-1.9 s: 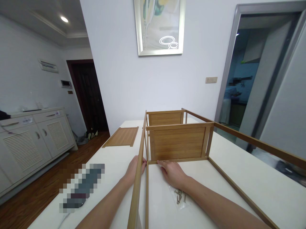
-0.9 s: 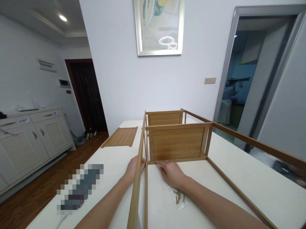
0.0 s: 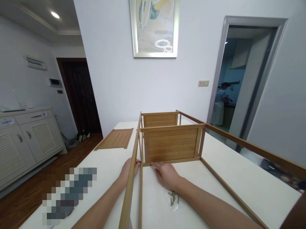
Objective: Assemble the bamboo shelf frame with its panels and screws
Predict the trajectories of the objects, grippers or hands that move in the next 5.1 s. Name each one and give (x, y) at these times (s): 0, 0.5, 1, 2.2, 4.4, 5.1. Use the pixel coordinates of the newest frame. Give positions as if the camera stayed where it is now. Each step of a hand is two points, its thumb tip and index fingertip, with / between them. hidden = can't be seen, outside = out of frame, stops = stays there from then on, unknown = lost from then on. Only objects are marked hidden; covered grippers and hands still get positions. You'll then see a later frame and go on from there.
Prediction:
left hand: (138, 162)/(140, 163) (137, 165)/(139, 165) (138, 164)/(139, 166) (137, 165)/(139, 165) (139, 127)/(136, 132) (136, 128)/(137, 132)

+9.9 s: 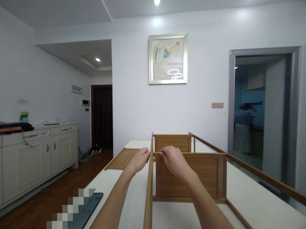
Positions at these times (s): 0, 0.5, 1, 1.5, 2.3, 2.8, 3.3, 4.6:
silver hex key: hidden hidden hidden hidden outside outside outside (143, 192)
left hand: (150, 151)/(148, 157) (150, 150)/(149, 156) (148, 153)/(149, 154) (150, 151)/(148, 156) (147, 188)/(149, 189) (147, 196)/(149, 199) (155, 199)/(157, 201) (138, 190)/(141, 191)
right hand: (163, 151)/(162, 157) (162, 150)/(161, 157) (163, 151)/(160, 157) (159, 151)/(155, 154) (163, 175)/(157, 175) (197, 217)/(189, 218) outside unknown

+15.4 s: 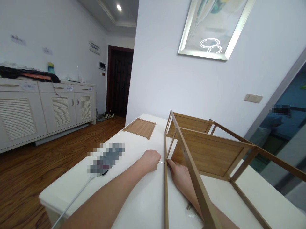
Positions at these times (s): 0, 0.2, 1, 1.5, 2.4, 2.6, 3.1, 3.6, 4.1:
silver hex key: (162, 163) (159, 160) (161, 156) (160, 163) stops

